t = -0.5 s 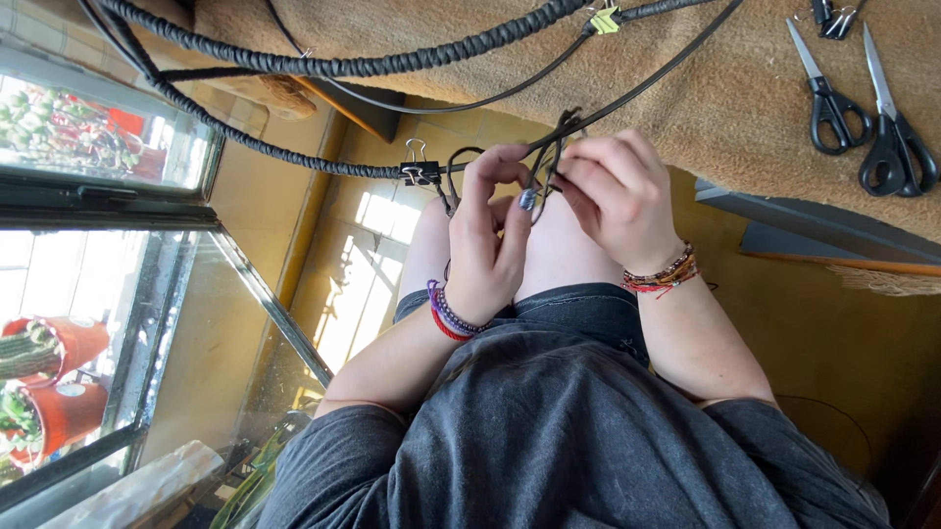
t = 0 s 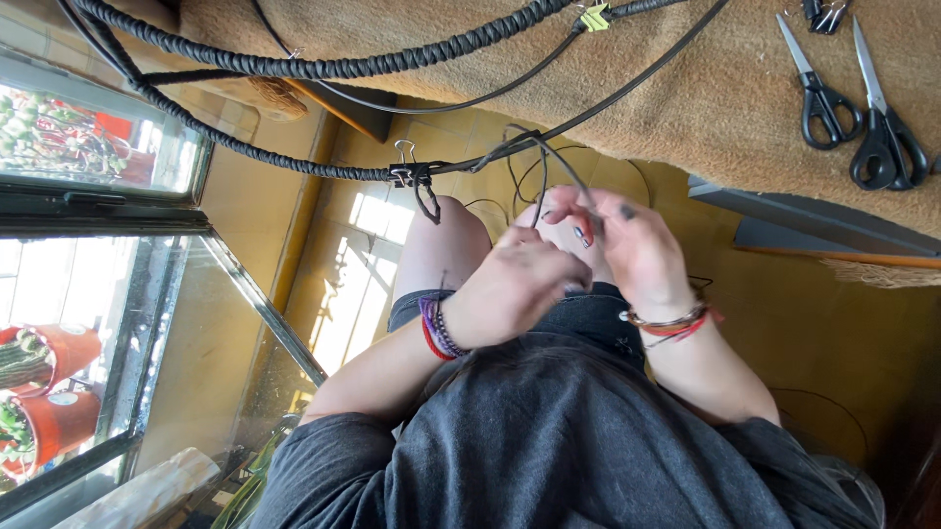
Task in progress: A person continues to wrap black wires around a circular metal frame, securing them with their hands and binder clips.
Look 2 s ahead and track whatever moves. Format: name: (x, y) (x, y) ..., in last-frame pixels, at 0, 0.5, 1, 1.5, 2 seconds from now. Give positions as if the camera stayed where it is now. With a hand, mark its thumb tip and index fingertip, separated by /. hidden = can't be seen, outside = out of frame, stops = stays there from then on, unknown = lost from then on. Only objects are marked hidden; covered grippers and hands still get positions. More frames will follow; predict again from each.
long loose black wire: (541, 165) (561, 176) (568, 162) (545, 158) (538, 148)
left hand: (569, 275)/(569, 268) (558, 272)/(573, 274) (553, 271)/(546, 286) (559, 268)/(566, 252) (554, 261)/(573, 221)
right hand: (613, 208)/(535, 200) (571, 253)/(575, 258) (615, 256)/(568, 229) (617, 237)/(576, 253) (592, 243)/(566, 238)

